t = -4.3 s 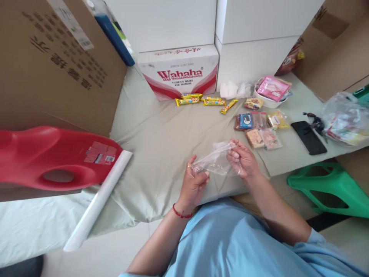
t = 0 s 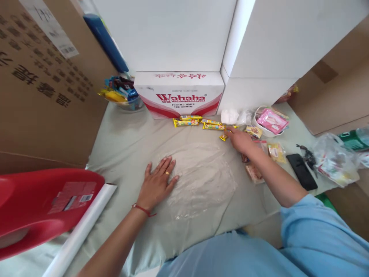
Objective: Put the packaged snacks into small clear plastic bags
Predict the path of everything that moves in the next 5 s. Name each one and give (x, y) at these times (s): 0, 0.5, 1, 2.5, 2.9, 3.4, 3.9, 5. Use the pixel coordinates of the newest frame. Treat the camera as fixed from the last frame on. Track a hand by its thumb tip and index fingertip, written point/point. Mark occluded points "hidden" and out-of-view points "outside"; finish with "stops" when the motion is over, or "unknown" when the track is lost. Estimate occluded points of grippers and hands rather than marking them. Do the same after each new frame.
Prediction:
bunch of yellow snack bars: (216, 126) (208, 123) (218, 133) (193, 175) (202, 164) (188, 172) (183, 175) (195, 175)
left hand: (177, 176)/(177, 160) (177, 177)/(177, 160) (178, 177)/(178, 160) (178, 176)/(178, 160) (178, 176)/(178, 160) (177, 176)/(178, 160) (176, 176)/(177, 161) (173, 224)/(179, 222)
right hand: (232, 139)/(223, 135) (211, 129)/(211, 121) (220, 143)/(220, 135) (200, 182)/(187, 170) (206, 172)/(197, 162) (191, 181)/(181, 167) (184, 181)/(178, 172) (232, 201)/(228, 202)

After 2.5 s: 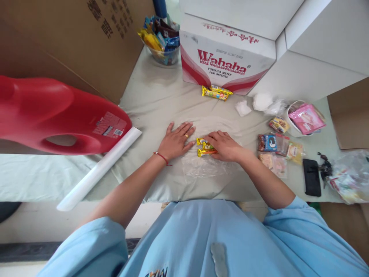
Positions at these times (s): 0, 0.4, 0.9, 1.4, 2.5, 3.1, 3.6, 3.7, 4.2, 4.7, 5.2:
clear plastic wrap sheet: (206, 154) (206, 154) (206, 154) (206, 154) (209, 153) (203, 140) (206, 140) (206, 140) (208, 144) (203, 148) (213, 147)
bunch of yellow snack bars: (206, 147) (218, 140) (202, 142) (198, 143) (208, 147) (208, 147) (212, 147) (212, 148) (210, 148) (203, 149) (211, 148)
left hand: (194, 142)/(197, 128) (194, 142)/(197, 128) (193, 142)/(197, 128) (192, 142)/(196, 129) (182, 178)/(186, 179) (175, 139)/(174, 136) (202, 153)/(209, 143) (203, 151)/(208, 144) (201, 151)/(204, 149) (184, 143)/(181, 143) (210, 157)/(213, 153)
right hand: (212, 154)/(203, 139) (221, 146)/(215, 135) (205, 150)/(198, 135) (199, 148)/(194, 138) (237, 178)/(232, 178) (229, 131)/(225, 131) (211, 135)/(209, 137) (210, 130)/(208, 124) (211, 142)/(204, 142) (211, 157)/(201, 154) (213, 162)/(207, 162)

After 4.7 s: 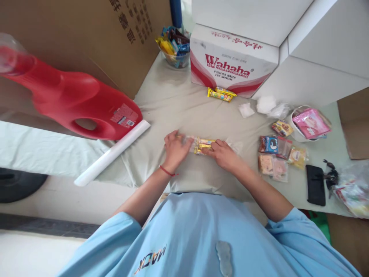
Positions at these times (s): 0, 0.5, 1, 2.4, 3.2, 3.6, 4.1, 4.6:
clear plastic wrap sheet: (205, 145) (215, 146) (216, 149) (203, 142) (202, 148) (204, 143) (209, 155) (251, 125)
bunch of yellow snack bars: (204, 146) (212, 145) (211, 148) (203, 144) (201, 149) (204, 144) (209, 155) (251, 125)
left hand: (187, 137)/(184, 138) (210, 152)/(213, 149) (208, 160)/(214, 150) (207, 162)/(213, 157) (183, 163)/(188, 164) (190, 164)/(195, 163) (213, 154)/(208, 150) (193, 146)/(193, 142)
right hand: (211, 153)/(202, 150) (213, 157)/(207, 158) (234, 147)/(229, 147) (211, 141)/(210, 138) (204, 150)/(205, 148) (210, 152)/(205, 145) (215, 156)/(210, 148) (255, 124)/(253, 123)

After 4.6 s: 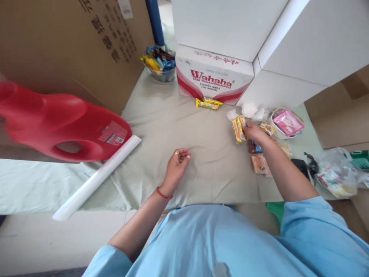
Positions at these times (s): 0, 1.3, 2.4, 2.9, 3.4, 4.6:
clear round plastic tub: (162, 71) (190, 124) (198, 178) (202, 183) hidden (212, 186)
pile of assorted snack packets: (159, 58) (186, 118) (210, 108) stops
left hand: (188, 155)/(187, 151) (182, 135)/(182, 134) (203, 161)/(200, 162) (200, 161)/(199, 163) unknown
right hand: (242, 127)/(241, 127) (240, 174)/(235, 171) (238, 195)/(228, 178) (272, 129)/(268, 128) (264, 130)/(265, 126) unknown

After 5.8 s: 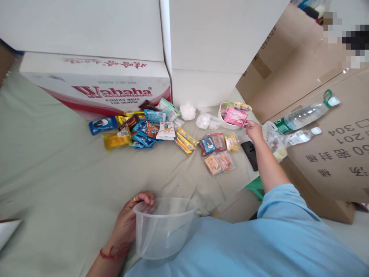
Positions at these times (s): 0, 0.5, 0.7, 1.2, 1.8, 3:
clear round plastic tub: (164, 226) (168, 221) (169, 222) (171, 222) (170, 221) (170, 209)
white bowl with pink packets: (234, 115) (232, 115) (231, 115) (231, 115) (234, 114) (235, 88)
small yellow and brown snack pack: (242, 106) (238, 106) (236, 106) (235, 106) (236, 106) hidden
left hand: (149, 201)/(148, 204) (151, 201)/(149, 202) (150, 199)/(150, 202) (150, 200)/(149, 204) (150, 202)/(150, 203) (142, 205)/(149, 210)

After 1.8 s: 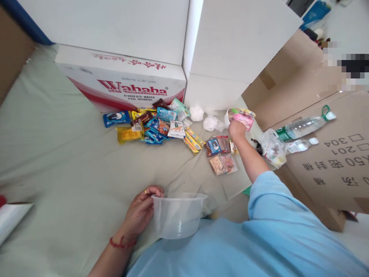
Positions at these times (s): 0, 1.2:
clear round plastic tub: (178, 215) (177, 204)
white bowl with pink packets: (240, 119) (243, 95)
left hand: (160, 195)/(159, 197) (153, 197)/(156, 203)
right hand: (231, 125)/(230, 126) (238, 108)/(237, 106)

